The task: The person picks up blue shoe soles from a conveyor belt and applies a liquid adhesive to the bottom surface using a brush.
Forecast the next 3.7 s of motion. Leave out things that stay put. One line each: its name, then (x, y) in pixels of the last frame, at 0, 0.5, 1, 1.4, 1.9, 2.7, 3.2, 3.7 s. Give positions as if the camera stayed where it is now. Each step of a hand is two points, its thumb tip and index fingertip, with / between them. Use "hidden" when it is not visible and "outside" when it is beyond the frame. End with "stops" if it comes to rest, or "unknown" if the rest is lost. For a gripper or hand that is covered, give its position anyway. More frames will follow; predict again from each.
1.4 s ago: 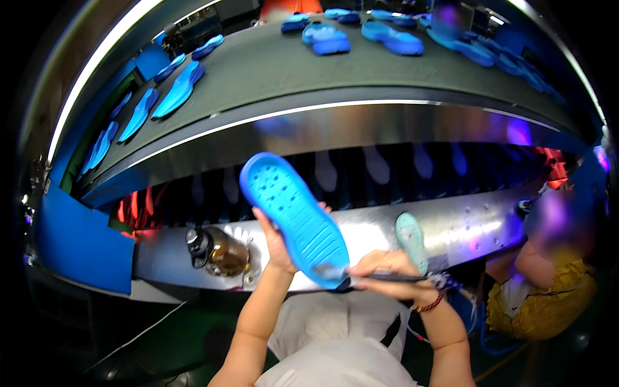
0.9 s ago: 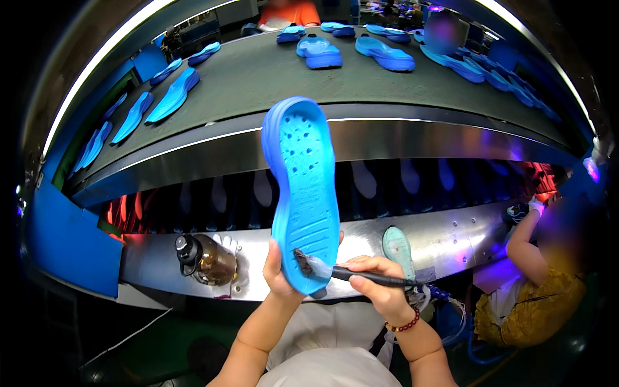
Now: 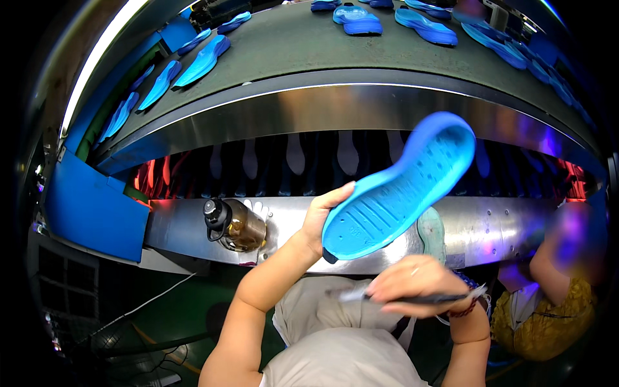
blue shoe sole: (399, 193) (392, 246) (387, 223) (366, 193) (268, 37) stops
black-handled glue brush: (397, 297) (416, 287) (425, 226) (447, 239) (429, 225) (423, 225) (452, 223) (413, 219)
blue shoe sole: (357, 19) (357, 19) (357, 19) (357, 19) (357, 19) (353, 43) (324, 188) (381, 238)
left hand: (349, 183)/(381, 189) (374, 230)/(382, 240) (356, 213)/(382, 221) (302, 210)/(332, 204) (239, 51)/(264, 55) (338, 60)/(329, 42) (297, 218)/(324, 209) (338, 215)/(395, 221)
right hand: (384, 308)/(380, 299) (411, 286)/(401, 284) (415, 226)/(412, 223) (467, 230)/(450, 233) (441, 221)/(430, 221) (432, 217)/(419, 217) (445, 220)/(446, 211) (412, 220)/(408, 211)

